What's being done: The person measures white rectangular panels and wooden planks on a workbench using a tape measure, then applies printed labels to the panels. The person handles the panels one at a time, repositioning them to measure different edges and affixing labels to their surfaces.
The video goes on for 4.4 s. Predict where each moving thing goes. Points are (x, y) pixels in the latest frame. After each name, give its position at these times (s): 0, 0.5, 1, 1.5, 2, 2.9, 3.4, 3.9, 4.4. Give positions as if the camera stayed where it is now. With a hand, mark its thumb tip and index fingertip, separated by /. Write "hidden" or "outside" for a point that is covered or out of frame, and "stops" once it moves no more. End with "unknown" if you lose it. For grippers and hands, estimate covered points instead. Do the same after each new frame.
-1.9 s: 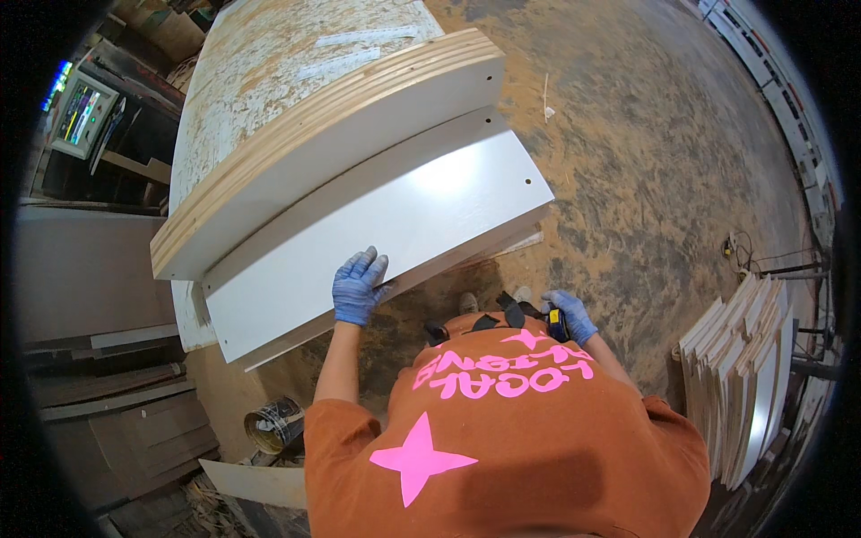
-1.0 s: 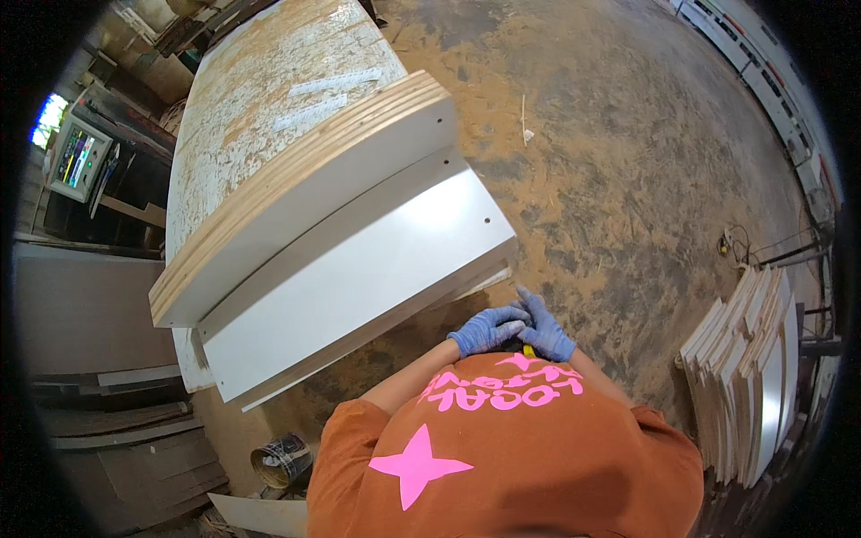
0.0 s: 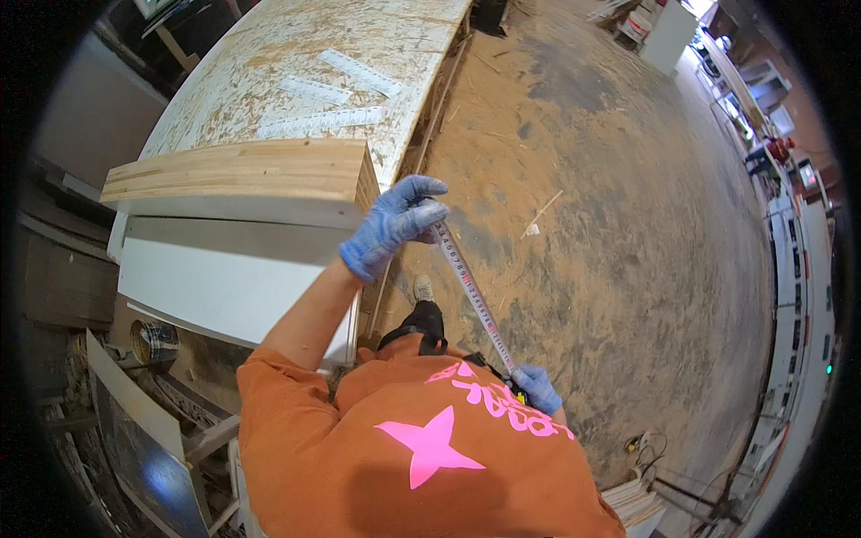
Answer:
yellow and black tape measure: (519, 395) (533, 247) (534, 145) (538, 143) stops
left hand: (443, 209)/(442, 189) (286, 124)/(267, 110) (207, 172)/(185, 176) (206, 178)/(187, 180) stops
right hand: (514, 372)/(505, 376) (523, 215)/(519, 227) (512, 129)/(515, 140) (517, 131)/(522, 141) (521, 135)/(527, 145) stops

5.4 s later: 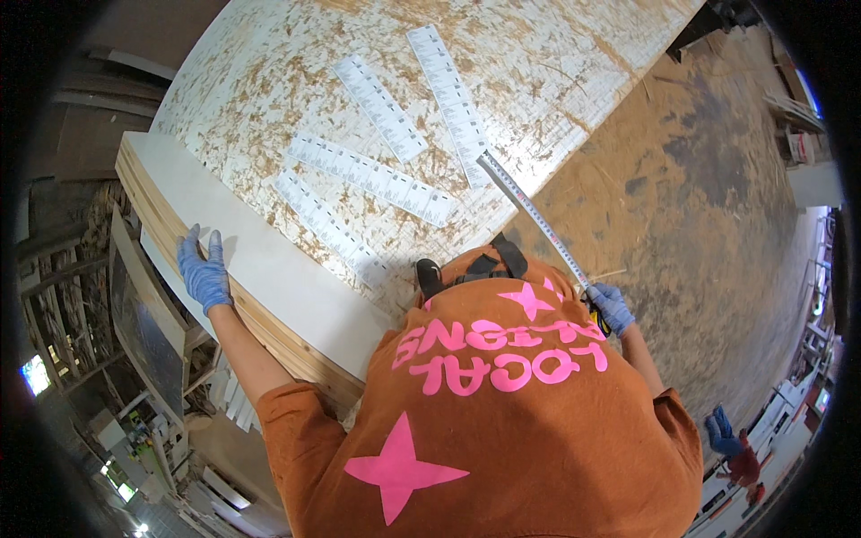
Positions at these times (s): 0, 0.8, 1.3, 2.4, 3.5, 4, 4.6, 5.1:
yellow and black tape measure: (599, 320) (594, 295) (592, 285) (588, 283) (582, 273) (583, 273) (573, 282) (536, 332)
left hand: (214, 234)/(195, 227) (216, 238)/(197, 229) (217, 241)/(198, 231) (218, 241)/(198, 231) (218, 242)/(198, 233) (217, 240)/(200, 232) (239, 369)/(218, 371) (327, 380)/(340, 363)
right hand: (589, 289)/(585, 299) (584, 262)/(580, 273) (582, 250)/(579, 261) (579, 245)/(574, 257) (572, 235)/(568, 247) (573, 234)/(569, 246) (546, 258)/(552, 268) (509, 326)/(519, 326)

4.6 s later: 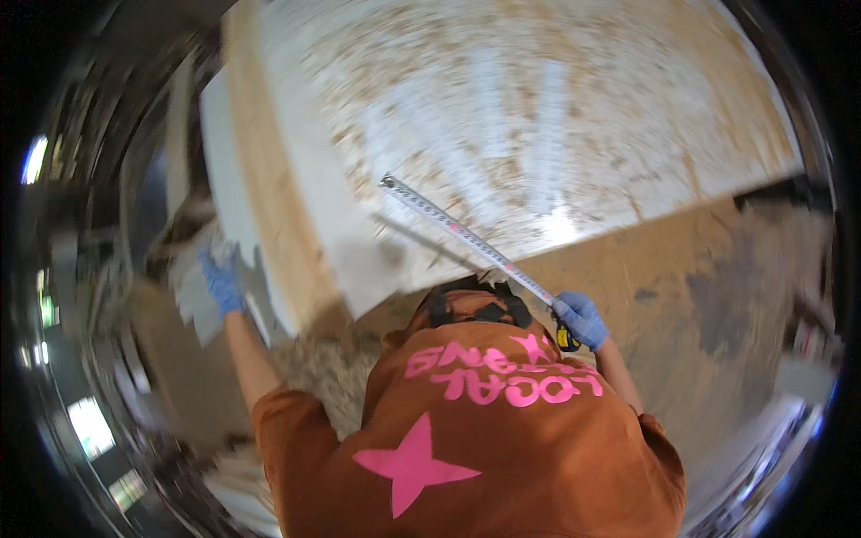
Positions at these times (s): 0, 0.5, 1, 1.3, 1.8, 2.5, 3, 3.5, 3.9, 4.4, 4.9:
yellow and black tape measure: (566, 336) (514, 362) (476, 403) (473, 406) (438, 353) (429, 351) (433, 350) (433, 358) (441, 403) (550, 353) (548, 366)
white rectangular panel with holes: (235, 195) (235, 195) (264, 218) (265, 233) (286, 294) (293, 280) (292, 274) (281, 244) (252, 260) stops
left hand: (228, 247)/(207, 237) (298, 307)/(317, 300) (302, 295)/(322, 282) (306, 311)/(316, 300) (329, 377)/(338, 366) (288, 359)/(282, 355) (289, 361)/(284, 356) (281, 364)/(278, 359) (242, 392)/(229, 387) (284, 348)/(263, 340) (185, 365)/(178, 359)
right hand: (555, 304)/(555, 316) (494, 344)/(501, 350) (458, 380)/(463, 383) (456, 382)/(462, 387) (402, 339)/(417, 336) (398, 333)/(412, 322) (401, 331)/(412, 323) (393, 351)/(404, 346) (424, 376)/(432, 368) (518, 338)/(523, 333) (522, 355)/(529, 360)

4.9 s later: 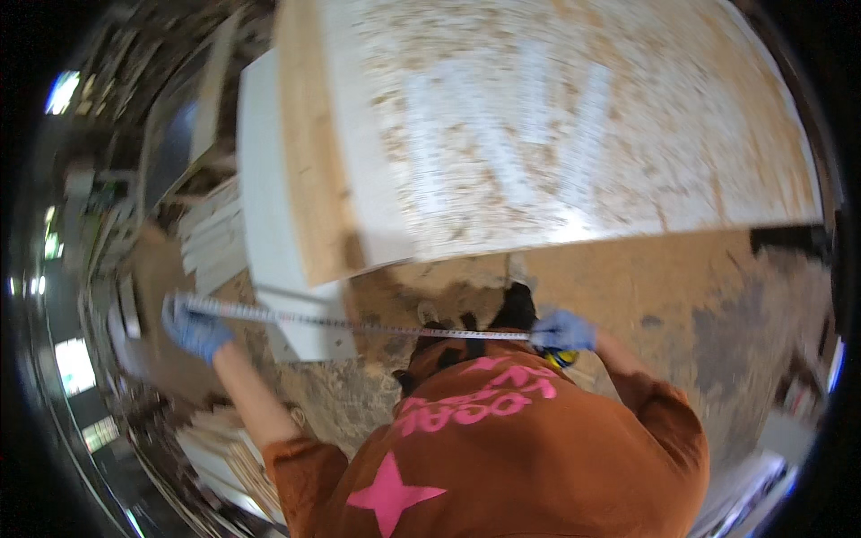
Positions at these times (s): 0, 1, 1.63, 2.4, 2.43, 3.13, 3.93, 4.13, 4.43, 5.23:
yellow and black tape measure: (561, 354) (322, 242) (366, 401) (367, 397) (367, 398) (366, 397) (358, 412) (447, 371) (617, 249) (641, 187)
white rectangular panel with holes: (266, 195) (276, 204) (287, 242) (292, 238) (293, 237) (293, 235) (284, 213) (283, 201) (267, 220) (267, 220)
left hand: (178, 302)/(171, 295) (309, 272)/(290, 247) (302, 267)/(288, 245) (300, 265)/(288, 242) (300, 265)/(288, 242) (301, 265)/(287, 242) (298, 264)/(285, 245) (287, 262)/(275, 246) (274, 280)/(263, 269) (473, 266)/(473, 255)
right hand: (533, 342)/(537, 349) (329, 210)/(324, 217) (370, 366)/(371, 374) (370, 361)/(372, 364) (370, 361)/(372, 364) (369, 362)/(370, 366) (364, 371)/(362, 373) (470, 328)/(461, 324) (635, 213)/(634, 213) (568, 198)/(576, 182)

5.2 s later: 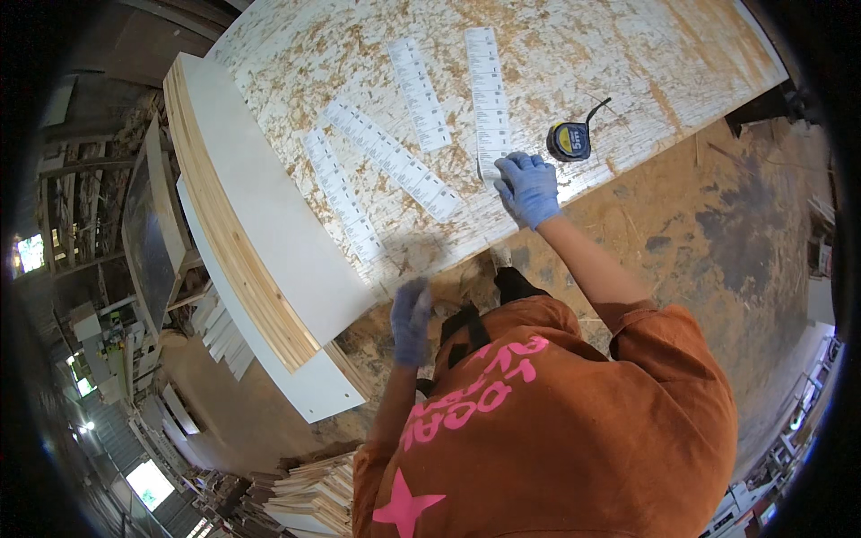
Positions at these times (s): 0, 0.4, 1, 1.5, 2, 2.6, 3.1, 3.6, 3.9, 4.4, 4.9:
white rectangular panel with holes: (242, 316) (242, 316) (242, 316) (242, 316) (242, 316) (242, 316) (242, 316) (242, 316) (242, 316) (262, 349) (259, 336)
long strip of printed labels: (488, 102) (428, 155) (322, 394) (301, 452) (302, 451) (302, 446) (294, 437) (300, 410) (301, 403) (267, 390) (288, 380)
left hand: (425, 294)/(423, 283) (460, 199)/(465, 179) (339, 401)/(288, 364) (307, 473)/(268, 432) (298, 462)/(264, 433) (288, 454)/(267, 427) (296, 441)/(275, 422) (306, 405)/(297, 394) (292, 401)/(282, 393) (272, 396)/(273, 381) (297, 389)/(298, 377)
right hand: (498, 185)/(500, 165) (504, 235)/(492, 225) (373, 392)/(359, 354) (322, 448)/(309, 431) (323, 447)/(310, 432) (335, 444)/(323, 429) (315, 435)/(302, 426) (329, 412)/(328, 407) (319, 357)/(323, 347) (333, 394)/(322, 371) (353, 387)/(353, 366)

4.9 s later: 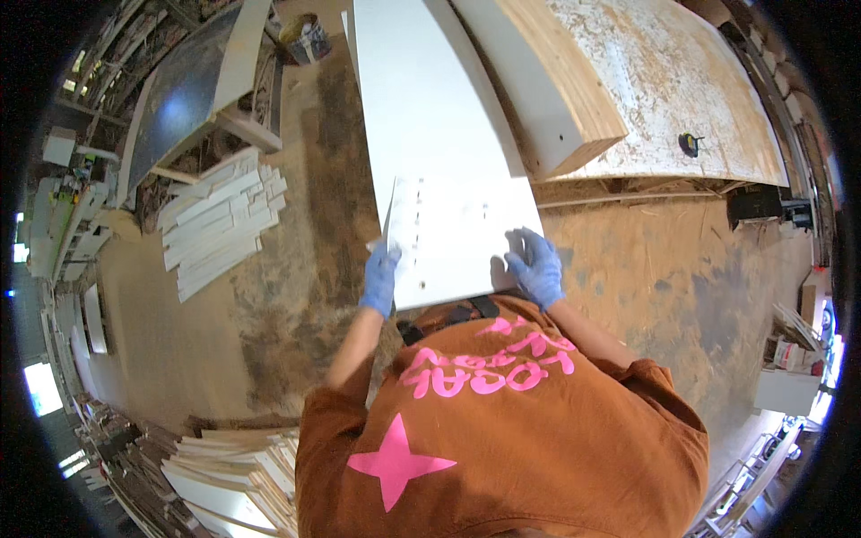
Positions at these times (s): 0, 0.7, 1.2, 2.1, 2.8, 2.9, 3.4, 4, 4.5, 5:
white rectangular panel with holes: (437, 134) (488, 78) (678, 148) (707, 142) (680, 119) stops
long strip of printed labels: (408, 222) (424, 218) (636, 195) (670, 207) (482, 254) (473, 255) (452, 245) (450, 237) (449, 238) (408, 268)
left hand: (397, 250)/(397, 238) (412, 277)/(409, 263) (621, 224)/(615, 223) (669, 224)/(665, 225) (490, 276)/(474, 245) (481, 278)/(465, 244) (441, 241)/(444, 231) (431, 216)/(432, 214) (429, 217)/(430, 216) (369, 246)/(370, 244)
right hand: (509, 254)/(522, 227) (564, 228)/(555, 203) (676, 242)/(660, 230) (691, 209)/(685, 201) (505, 245)/(493, 227) (495, 245)/(483, 227) (474, 241)/(462, 226) (471, 234)/(464, 226) (469, 234)/(463, 229) (487, 192)/(497, 174)

